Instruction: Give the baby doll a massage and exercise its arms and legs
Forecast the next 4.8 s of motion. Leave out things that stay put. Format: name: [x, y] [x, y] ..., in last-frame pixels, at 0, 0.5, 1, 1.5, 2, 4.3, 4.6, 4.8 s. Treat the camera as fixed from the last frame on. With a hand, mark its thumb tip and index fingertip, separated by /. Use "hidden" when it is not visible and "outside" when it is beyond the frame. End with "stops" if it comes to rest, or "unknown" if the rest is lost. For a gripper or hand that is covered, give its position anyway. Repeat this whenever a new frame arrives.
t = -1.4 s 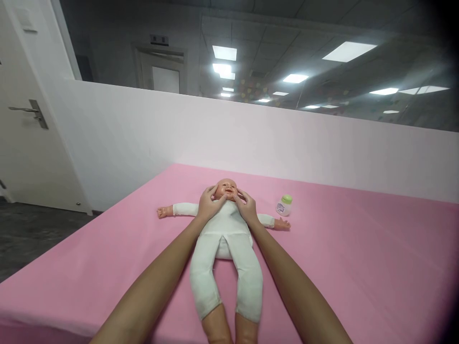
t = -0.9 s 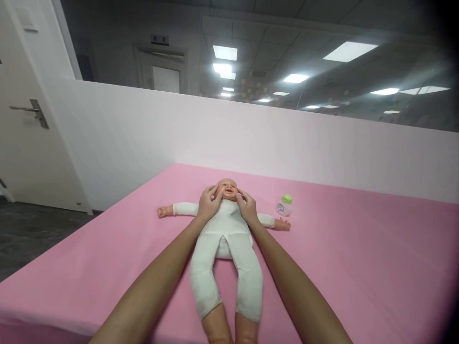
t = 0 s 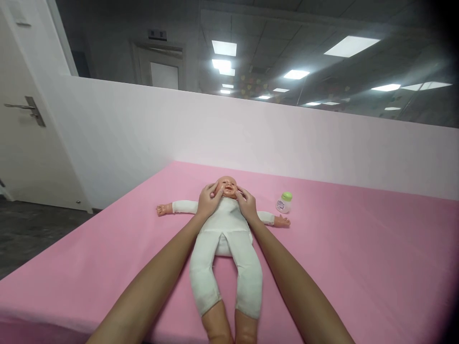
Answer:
left hand: [223, 189]/[221, 182] [225, 191]/[220, 181] [223, 190]/[221, 182] [225, 187]/[223, 174] [272, 183]/[277, 192] [221, 165]/[235, 161] [223, 189]/[228, 186] [229, 216]/[231, 205]
right hand: [236, 191]/[235, 186] [233, 193]/[235, 185] [235, 191]/[235, 185] [241, 183]/[239, 179] [292, 181]/[287, 177] [225, 176]/[228, 162] [224, 205]/[223, 188] [226, 215]/[220, 202]

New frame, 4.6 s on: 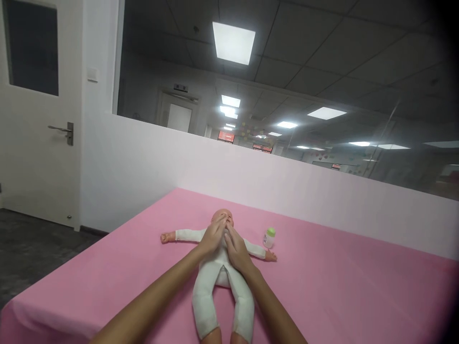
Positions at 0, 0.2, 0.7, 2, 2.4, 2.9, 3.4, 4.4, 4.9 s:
left hand: [224, 220]/[229, 218] [227, 244]/[229, 234] [226, 245]/[228, 234] [225, 247]/[226, 236] [224, 245]/[225, 240] [223, 247]/[225, 239] stops
right hand: [225, 234]/[224, 219] [224, 243]/[220, 231] [229, 247]/[231, 232] [227, 248]/[226, 237] [226, 247]/[228, 239] [226, 248]/[228, 240] [226, 249]/[228, 234] stops

